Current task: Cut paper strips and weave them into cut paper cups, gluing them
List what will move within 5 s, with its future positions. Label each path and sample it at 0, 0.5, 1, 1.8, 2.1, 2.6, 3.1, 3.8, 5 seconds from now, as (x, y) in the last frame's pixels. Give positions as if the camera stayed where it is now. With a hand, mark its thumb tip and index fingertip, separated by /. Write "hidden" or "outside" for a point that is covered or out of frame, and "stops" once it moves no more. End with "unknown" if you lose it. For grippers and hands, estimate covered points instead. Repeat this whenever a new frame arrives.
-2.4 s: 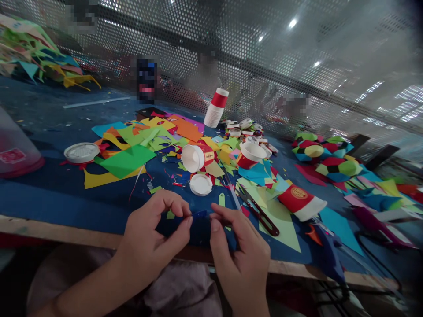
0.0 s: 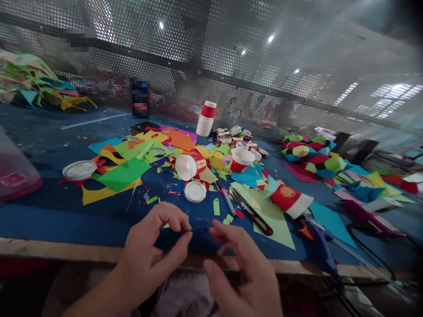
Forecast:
dark blue paper strip: (197, 229) (197, 238) (196, 236) (197, 238) (196, 237) (201, 233) (197, 238) (195, 241) (198, 261)
left hand: (181, 229)/(176, 231) (181, 235)/(182, 237) (181, 233)/(181, 233) (183, 237)/(182, 236) (183, 231)/(178, 229) (192, 227)/(197, 233) (188, 229)/(193, 239) (180, 233)/(181, 244) (188, 258)/(192, 270)
right hand: (216, 257)/(216, 229) (205, 242)/(200, 242) (206, 240)/(200, 240) (204, 240)/(202, 247) (202, 243)/(198, 244) (206, 238)/(200, 246) (207, 244)/(196, 247) (208, 249)/(204, 259) (206, 265)/(198, 278)

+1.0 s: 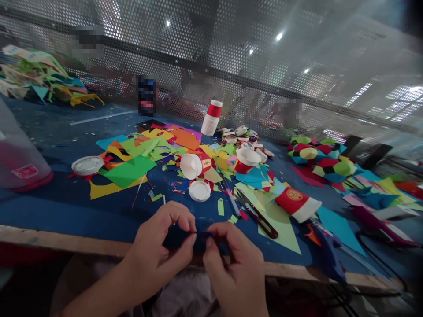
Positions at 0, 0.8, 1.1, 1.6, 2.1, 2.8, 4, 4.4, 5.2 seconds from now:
dark blue paper strip: (201, 235) (201, 238) (201, 236) (205, 232) (201, 238) (199, 240) (202, 260) (203, 250) (207, 244)
left hand: (185, 231)/(186, 232) (187, 236)/(187, 234) (188, 230)/(183, 227) (197, 226)/(201, 232) (193, 227)/(198, 238) (185, 231)/(186, 242) (192, 257)/(196, 269) (196, 242)/(200, 253) (199, 236)/(204, 245)
right hand: (211, 240)/(204, 239) (209, 240)/(206, 247) (206, 242)/(202, 243) (211, 238)/(203, 246) (211, 244)/(200, 246) (212, 248)/(208, 258) (210, 264)/(201, 277) (211, 251)/(202, 263) (213, 247)/(206, 260)

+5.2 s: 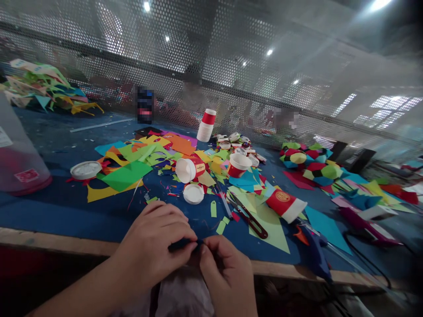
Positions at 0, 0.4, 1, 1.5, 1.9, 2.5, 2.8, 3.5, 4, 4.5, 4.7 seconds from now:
dark blue paper strip: (199, 242) (201, 242) (200, 236) (195, 242) (194, 242) (200, 244) (201, 241) (196, 250) (191, 228) (188, 212) (186, 206)
left hand: (191, 234)/(196, 242) (196, 232)/(197, 242) (193, 234)/(197, 236) (191, 239)/(194, 246) (190, 240)/(192, 245) (194, 234)/(199, 242) (190, 235)/(199, 238) (186, 236)/(191, 233) (173, 226)/(177, 224) (176, 218)/(179, 220) (186, 209)/(186, 201)
right hand: (204, 245)/(198, 259) (206, 242)/(199, 258) (209, 241)/(201, 253) (206, 242)/(197, 254) (204, 242)/(197, 255) (207, 243)/(199, 257) (207, 241)/(198, 254) (203, 244)/(200, 261) (216, 219)/(210, 215) (203, 217)/(202, 222) (210, 219)/(206, 203)

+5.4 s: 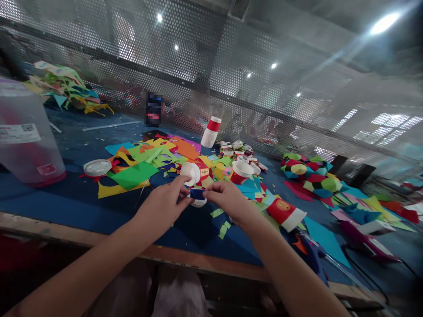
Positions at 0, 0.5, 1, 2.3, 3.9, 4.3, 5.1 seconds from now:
dark blue paper strip: (196, 194) (195, 196) (201, 197) (188, 242) (179, 224) hidden hidden
blue hot glue gun: (312, 255) (312, 255) (312, 255) (312, 255) (367, 254) outside hidden
red and white paper cup: (286, 214) (286, 214) (286, 214) (286, 214) (298, 232) (266, 212) (266, 212)
left hand: (187, 197)/(191, 184) (192, 211)/(194, 204) (195, 214)/(196, 188) (185, 242)/(180, 244) (184, 224)/(189, 221) (182, 219)/(186, 208) (190, 227)/(197, 226)
right hand: (202, 193)/(205, 199) (196, 192)/(199, 190) (209, 197)/(214, 206) (332, 279)/(336, 266) (341, 253)/(357, 246) (367, 238)/(400, 234) (372, 308)/(340, 297)

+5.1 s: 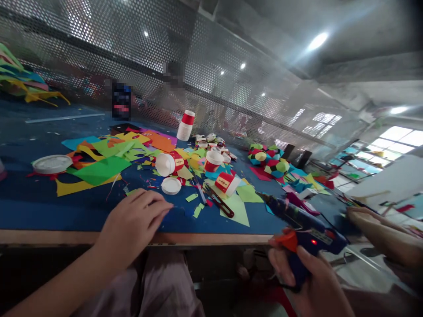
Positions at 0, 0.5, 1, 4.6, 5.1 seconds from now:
blue hot glue gun: (307, 232) (307, 229) (297, 223) hidden hidden
left hand: (167, 210)/(173, 209) (231, 217)/(228, 215) (223, 214)/(224, 218) (150, 233)/(161, 233) (147, 234)/(161, 233)
right hand: (292, 237)/(276, 238) (288, 235)/(280, 230) (283, 228)/(273, 223) unknown

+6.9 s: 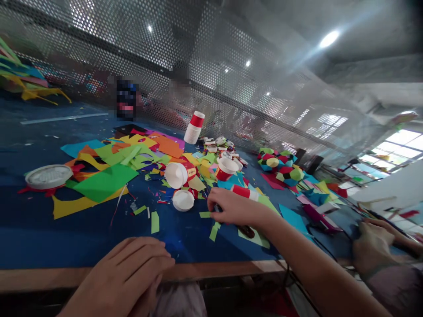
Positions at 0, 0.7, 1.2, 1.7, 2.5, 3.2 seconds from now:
dark blue paper strip: hidden (176, 244) (175, 246) (175, 240) (174, 235) (176, 233)
light green paper strip: (206, 215) (198, 222) (193, 233) (192, 230) (186, 235) (185, 233)
left hand: (154, 267)/(176, 265) (163, 263)/(178, 257) (165, 263)/(178, 257) (166, 264)/(177, 256) (172, 259)/(178, 250) (176, 256)/(180, 247)
right hand: (215, 215)/(212, 215) (202, 220)/(196, 219) (205, 232)/(199, 235) (205, 236)/(196, 237) (198, 241)/(195, 246) (190, 256)/(185, 240)

